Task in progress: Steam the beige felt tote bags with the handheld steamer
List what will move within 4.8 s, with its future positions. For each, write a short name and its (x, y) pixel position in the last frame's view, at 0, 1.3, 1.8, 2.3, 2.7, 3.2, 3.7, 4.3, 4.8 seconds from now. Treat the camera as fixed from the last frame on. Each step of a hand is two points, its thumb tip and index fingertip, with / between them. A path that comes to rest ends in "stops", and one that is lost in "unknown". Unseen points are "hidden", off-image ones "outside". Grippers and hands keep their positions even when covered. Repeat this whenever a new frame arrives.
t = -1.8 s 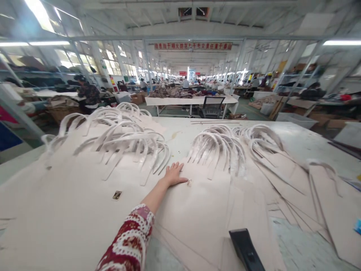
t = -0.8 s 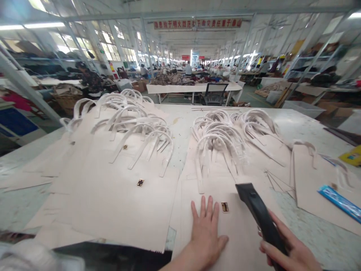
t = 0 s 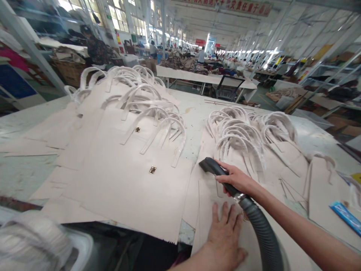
black handheld steamer with hose: (221, 175) (253, 211) (282, 212) (291, 210) (290, 201) (324, 232) (316, 231) (302, 204) outside
beige felt tote bag with gold clasp: (240, 222) (238, 236) (246, 235) (248, 233) (244, 227) (250, 230) (249, 232) (250, 229) (244, 216)
left hand: (256, 255)/(244, 215) (210, 198)/(201, 178) (228, 213)/(238, 200) (230, 218)/(242, 203) (227, 210)/(237, 200) (265, 232)/(267, 212) (265, 231)/(265, 211) (263, 231)/(267, 212) (264, 208)/(265, 191)
right hand: (218, 180)/(215, 162) (253, 216)/(243, 192) (281, 214)/(279, 194) (292, 212)/(285, 192) (289, 201)/(286, 183) (331, 237)/(320, 217) (324, 230)/(312, 213) (307, 201)/(299, 190) outside

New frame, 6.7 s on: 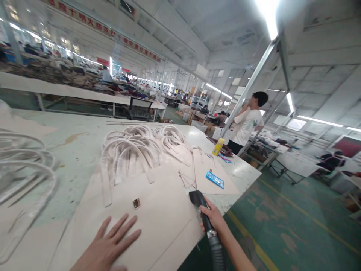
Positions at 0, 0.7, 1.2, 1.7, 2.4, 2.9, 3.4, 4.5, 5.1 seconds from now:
black handheld steamer with hose: (202, 209) outside outside outside outside (144, 245) (156, 241) (162, 235) (197, 235)
beige felt tote bag with gold clasp: (141, 226) (145, 216) (145, 214) (144, 216) (140, 222) (141, 226) (149, 261) (151, 263) outside
left hand: (126, 261)/(141, 230) (131, 244)/(142, 227) (130, 242)/(141, 226) (129, 242)/(140, 227) (102, 239)/(116, 222) (109, 201)/(101, 197) outside/(143, 249) (113, 222)/(105, 211) (149, 267)/(152, 265)
right hand: (200, 203)/(203, 195) outside outside outside outside (144, 262)/(155, 233) (153, 258)/(163, 227) (161, 248)/(169, 221) (196, 252)/(200, 231)

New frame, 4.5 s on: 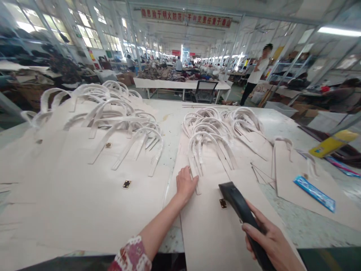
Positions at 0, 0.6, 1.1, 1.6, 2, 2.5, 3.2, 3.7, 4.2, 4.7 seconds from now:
black handheld steamer with hose: (241, 210) (281, 235) (278, 237) (274, 240) (287, 218) (220, 203) (223, 222) (194, 226) (291, 251) (285, 199)
beige felt tote bag with gold clasp: (225, 222) (236, 239) (230, 244) (228, 243) (230, 242) (226, 240) (228, 251) (229, 240) (226, 239) (233, 231)
left hand: (195, 178)/(190, 168) (226, 225)/(228, 225) (216, 241)/(231, 214) (213, 235)/(231, 217) (217, 240)/(226, 224) (217, 246)/(222, 233) (217, 245)/(217, 221) (205, 236)/(213, 218) (216, 227)/(228, 212) (223, 239)/(230, 209)
right hand: (245, 221)/(246, 202) (284, 251)/(283, 232) unknown

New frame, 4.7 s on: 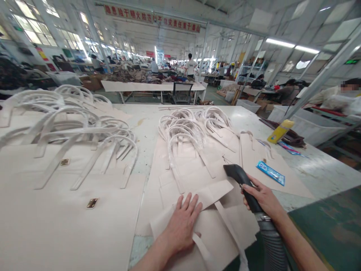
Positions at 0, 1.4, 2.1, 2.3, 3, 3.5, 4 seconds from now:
black handheld steamer with hose: (244, 186) (234, 176) (196, 197) (211, 188) (234, 181) (189, 192) (170, 186)
beige felt tote bag with gold clasp: (206, 226) (204, 224) (199, 233) (199, 234) (205, 235) (198, 231) (195, 222)
left hand: (198, 236)/(203, 205) (199, 236)/(202, 208) (198, 230)/(201, 212) (195, 237)/(201, 226) (197, 254)/(200, 224) (201, 246)/(198, 215) (196, 234)/(193, 208)
right hand: (243, 185)/(244, 174) (230, 173)/(234, 167) (195, 200)/(191, 185) (209, 193)/(211, 178) (233, 187)/(235, 175) (190, 197)/(188, 181) (165, 188)/(161, 178)

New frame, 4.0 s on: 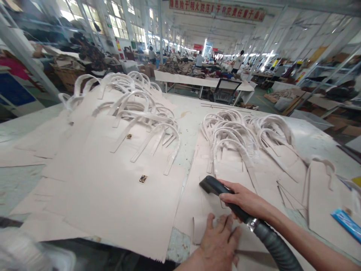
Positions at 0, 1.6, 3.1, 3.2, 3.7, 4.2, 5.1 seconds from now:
black handheld steamer with hose: (223, 193) (344, 238) outside outside outside (262, 251) (281, 270)
beige felt tote bag with gold clasp: (243, 245) hidden outside outside outside outside outside
right hand: (219, 194)/(211, 179) (346, 246)/(351, 233) outside outside outside/(330, 253) (267, 261)/(254, 226) outside/(273, 245)

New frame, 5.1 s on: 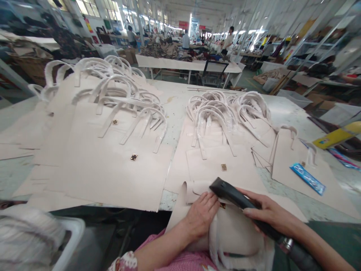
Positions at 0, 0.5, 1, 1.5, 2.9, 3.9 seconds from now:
black handheld steamer with hose: (237, 199) (212, 191) (203, 202) (202, 180) (250, 160) (246, 150)
beige felt tote bag with gold clasp: (228, 224) (228, 225) (228, 231) (222, 217) (220, 192) (214, 181)
left hand: (216, 213)/(222, 204) (209, 210)/(214, 206) (211, 215)/(215, 204) (211, 202)/(215, 194) (209, 164)/(208, 165) (203, 157)/(203, 156)
right hand: (245, 211)/(235, 188) (223, 203)/(205, 183) (214, 212)/(195, 203) (208, 189)/(194, 172) (249, 159)/(250, 152) (246, 148)/(249, 142)

